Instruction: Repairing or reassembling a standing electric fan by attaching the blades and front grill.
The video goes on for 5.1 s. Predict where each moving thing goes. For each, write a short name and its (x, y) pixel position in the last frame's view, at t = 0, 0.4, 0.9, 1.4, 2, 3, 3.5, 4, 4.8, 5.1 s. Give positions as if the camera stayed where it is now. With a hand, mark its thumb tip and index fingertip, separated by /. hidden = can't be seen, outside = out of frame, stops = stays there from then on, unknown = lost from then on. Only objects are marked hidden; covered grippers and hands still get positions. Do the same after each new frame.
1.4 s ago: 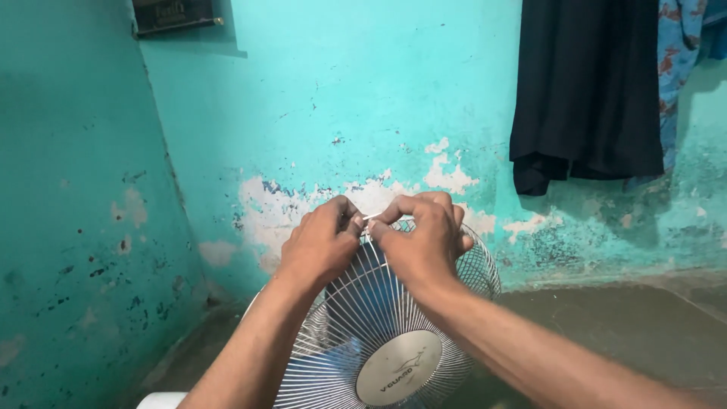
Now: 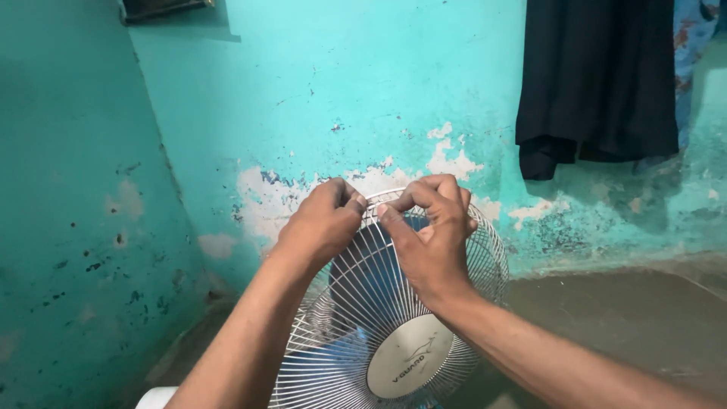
left hand: (363, 199)/(353, 206) (362, 199)/(360, 197) (363, 202)/(374, 203) (366, 201)/(372, 201) (363, 201)/(370, 202) (359, 199)/(371, 194) (356, 201)/(361, 192) (358, 204)/(357, 197) (363, 207)/(364, 193) (381, 205)/(363, 198)
right hand: (378, 213)/(394, 216) (379, 213)/(392, 216) (376, 217)/(390, 222) (386, 216)/(391, 213) (387, 209)/(386, 212) (377, 205)/(379, 203) (369, 201)/(374, 205) (374, 199)/(379, 196) (382, 199)/(382, 203) (385, 198)/(380, 203)

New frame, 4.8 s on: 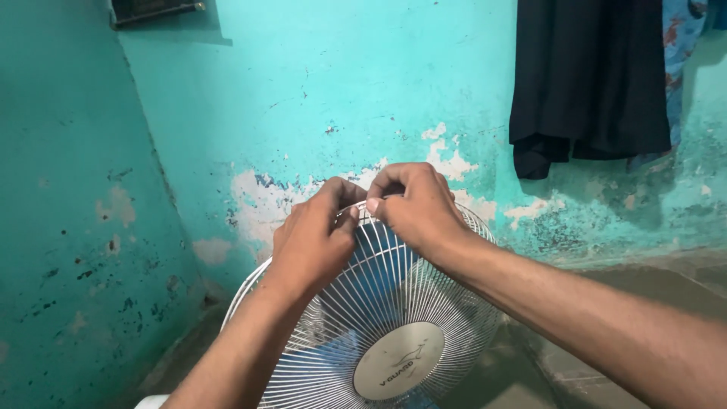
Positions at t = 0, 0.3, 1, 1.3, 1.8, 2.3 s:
left hand: (355, 211)/(356, 197) (374, 209)/(356, 202) (380, 219)/(362, 197) (382, 230)/(362, 195) (376, 210)/(359, 198) (377, 201)/(355, 198)

